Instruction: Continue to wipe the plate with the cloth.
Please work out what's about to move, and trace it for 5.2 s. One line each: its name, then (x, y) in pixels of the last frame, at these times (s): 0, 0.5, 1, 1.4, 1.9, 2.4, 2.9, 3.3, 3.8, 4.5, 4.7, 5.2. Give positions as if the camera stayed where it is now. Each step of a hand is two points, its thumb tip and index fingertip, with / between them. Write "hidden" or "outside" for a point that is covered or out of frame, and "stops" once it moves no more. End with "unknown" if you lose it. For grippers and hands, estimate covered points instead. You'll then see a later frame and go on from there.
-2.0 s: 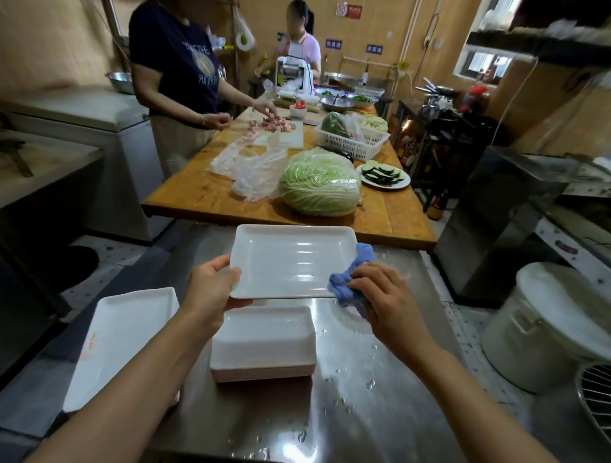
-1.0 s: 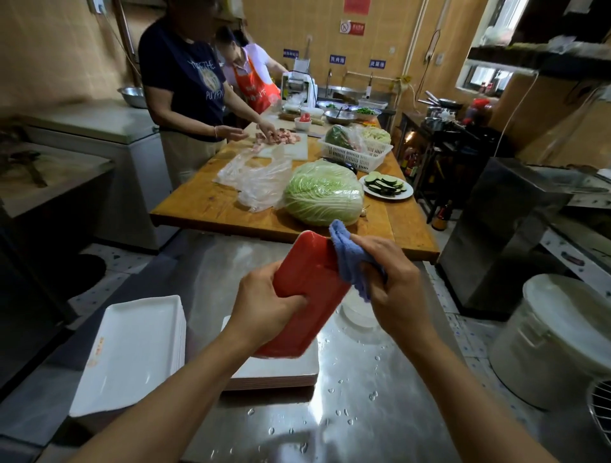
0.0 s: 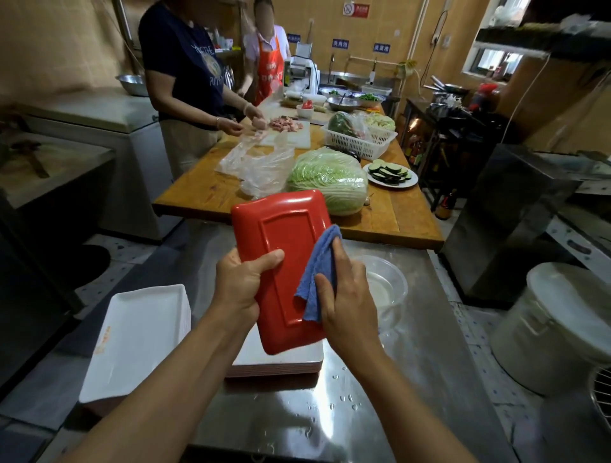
blue cloth: (319, 271) (345, 288) (331, 271) (336, 269) (331, 267) (276, 260) (255, 275) (238, 295) (222, 317) (244, 315) (259, 313) (314, 310)
red and white rectangular plate: (286, 271) (299, 275) (308, 294) (286, 281) (279, 260) (248, 269) (183, 289) (129, 307) (131, 339) (141, 334) stops
red and white rectangular plate: (272, 353) (272, 353) (272, 353) (272, 353) (272, 353) (272, 353) (272, 353) (272, 353) (272, 353) (272, 353) (272, 353) (244, 316)
left hand: (284, 257)/(276, 239) (281, 240)/(242, 209) (295, 275)/(294, 248) (262, 270)/(259, 250) (252, 248)/(251, 251) (224, 254)/(227, 255) (139, 278)/(141, 274) (120, 328)/(112, 322) (112, 407)/(122, 390) (164, 391)/(149, 357) (180, 359)/(160, 346) (226, 345)/(220, 340)
right hand: (316, 272)/(333, 231) (333, 292)/(346, 256) (325, 269)/(320, 238) (340, 265)/(333, 240) (315, 290)/(315, 254) (255, 270)/(256, 233) (255, 263)/(247, 262) (243, 287)/(234, 276) (225, 309)/(218, 298) (247, 307)/(241, 297) (264, 306)/(256, 296) (318, 305)/(306, 293)

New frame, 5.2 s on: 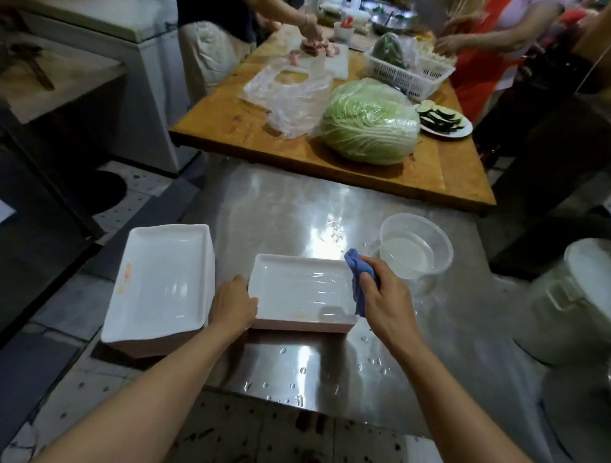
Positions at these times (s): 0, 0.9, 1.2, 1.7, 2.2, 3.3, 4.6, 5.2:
blue cloth: (360, 275) (403, 269) (439, 259) (488, 261) (497, 257) (371, 234) (366, 208) (313, 248)
red and white rectangular plate: (303, 289) (303, 278) (348, 239) (402, 205) (417, 203) (383, 227) (346, 218) (337, 215)
left hand: (254, 296)/(247, 290) (256, 310)/(262, 281) (310, 264)/(310, 235) (379, 218)/(386, 193) (392, 214)/(399, 190) (325, 256)/(332, 221) (295, 236)/(291, 207) (270, 218)/(277, 202)
right hand: (365, 270)/(352, 254) (412, 259)/(399, 251) (447, 249)/(437, 239) (493, 254)/(489, 240) (503, 249)/(501, 239) (351, 247)/(339, 225) (365, 209)/(368, 193) (301, 257)/(284, 238)

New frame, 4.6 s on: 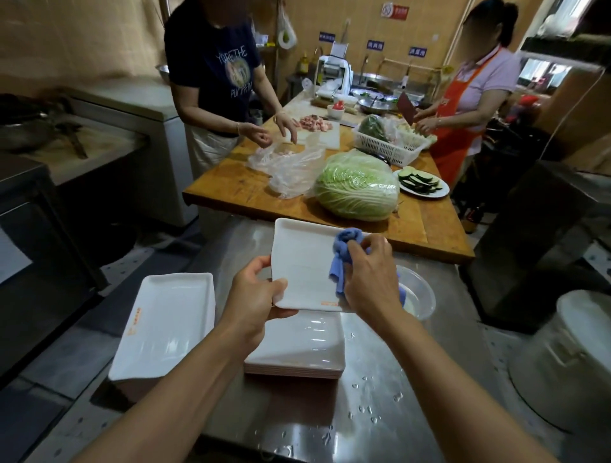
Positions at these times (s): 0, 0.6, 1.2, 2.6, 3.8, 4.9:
blue cloth: (346, 258) (300, 291) (365, 287) (367, 263) (365, 275) (361, 242)
red and white rectangular plate: (329, 266) (322, 264) (317, 280) (327, 284) (318, 263) (336, 276)
left hand: (285, 281)/(282, 257) (266, 265)/(272, 253) (256, 275)/(270, 265) (338, 291)/(331, 280) (315, 241)/(309, 226) (318, 253)/(318, 236)
right hand: (345, 259)/(348, 245) (290, 299)/(277, 282) (372, 289)/(358, 274) (371, 269)/(363, 238) (354, 281)/(373, 243) (366, 253)/(356, 223)

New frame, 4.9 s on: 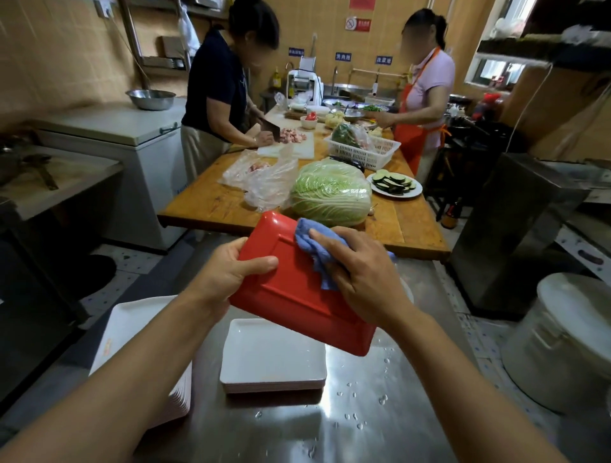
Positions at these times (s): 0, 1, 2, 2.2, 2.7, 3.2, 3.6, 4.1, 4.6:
blue cloth: (320, 248) (258, 290) (216, 295) (214, 306) (217, 324) (237, 318) (299, 322) (332, 323) (375, 296)
red and white rectangular plate: (304, 284) (268, 275) (117, 297) (125, 322) (135, 352) (142, 346) (137, 347) stops
red and white rectangular plate: (273, 353) (273, 353) (273, 353) (273, 353) (273, 353) (273, 353) (273, 353) (272, 348) (295, 303)
left hand: (278, 264)/(278, 246) (226, 260)/(243, 268) (74, 303)/(79, 294) (106, 337)/(116, 325) (116, 425)/(131, 395) (155, 388)/(151, 369) (243, 349)/(227, 332) (220, 355)/(220, 344) (251, 316)/(246, 297)
right hand: (326, 259)/(314, 230) (229, 298)/(227, 262) (220, 291)/(213, 286) (219, 299)/(214, 296) (224, 314)/(213, 319) (244, 307)/(232, 312) (307, 317)/(294, 315) (339, 317)/(327, 315) (381, 286)/(373, 282)

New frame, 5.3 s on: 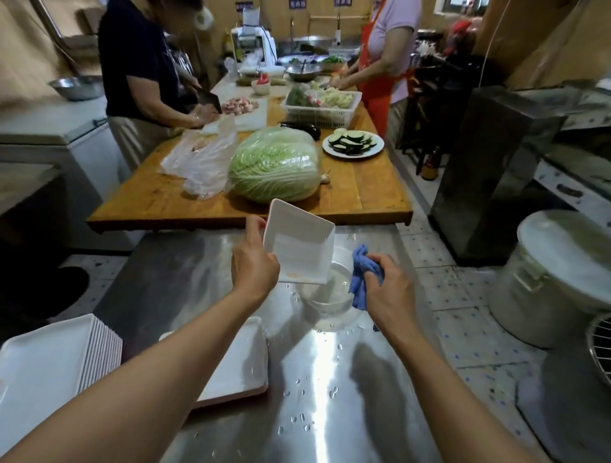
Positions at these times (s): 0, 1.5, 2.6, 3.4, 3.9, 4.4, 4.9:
blue cloth: (363, 274) (252, 274) (203, 264) (239, 298) (232, 314) (235, 304) (208, 290)
red and white rectangular plate: (299, 243) (261, 266) (219, 278) (202, 278) (204, 278) (210, 284) (198, 292)
left hand: (265, 252)/(263, 226) (187, 302)/(179, 267) (129, 308)/(120, 276) (109, 293)/(109, 272) (112, 292)/(113, 268) (116, 301)/(136, 289) (207, 304)/(196, 263)
right hand: (370, 266)/(364, 256) (227, 287)/(214, 268) (197, 260)/(180, 245) (220, 319)/(212, 313) (236, 320)/(221, 307) (236, 325)/(234, 318) (201, 284)/(193, 273)

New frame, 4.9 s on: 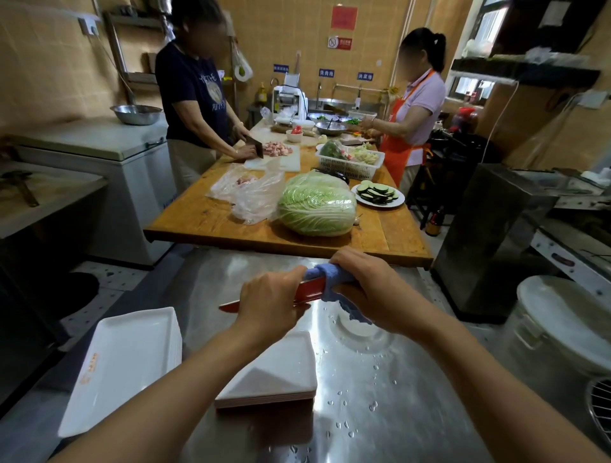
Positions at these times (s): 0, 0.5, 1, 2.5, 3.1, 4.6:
blue cloth: (336, 284) (317, 241) (329, 241) (326, 247) (342, 277) (215, 306)
red and white rectangular plate: (291, 293) (299, 299) (298, 297) (316, 286) (291, 267) (100, 314)
left hand: (312, 300)/(306, 268) (317, 290)/(313, 257) (306, 282)/(292, 252) (301, 275)/(298, 246) (265, 262)/(259, 250) (108, 327)/(97, 326)
right hand: (331, 279)/(326, 271) (322, 254)/(317, 214) (330, 244)/(335, 211) (317, 261)/(308, 221) (337, 297)/(337, 257) (216, 296)/(204, 304)

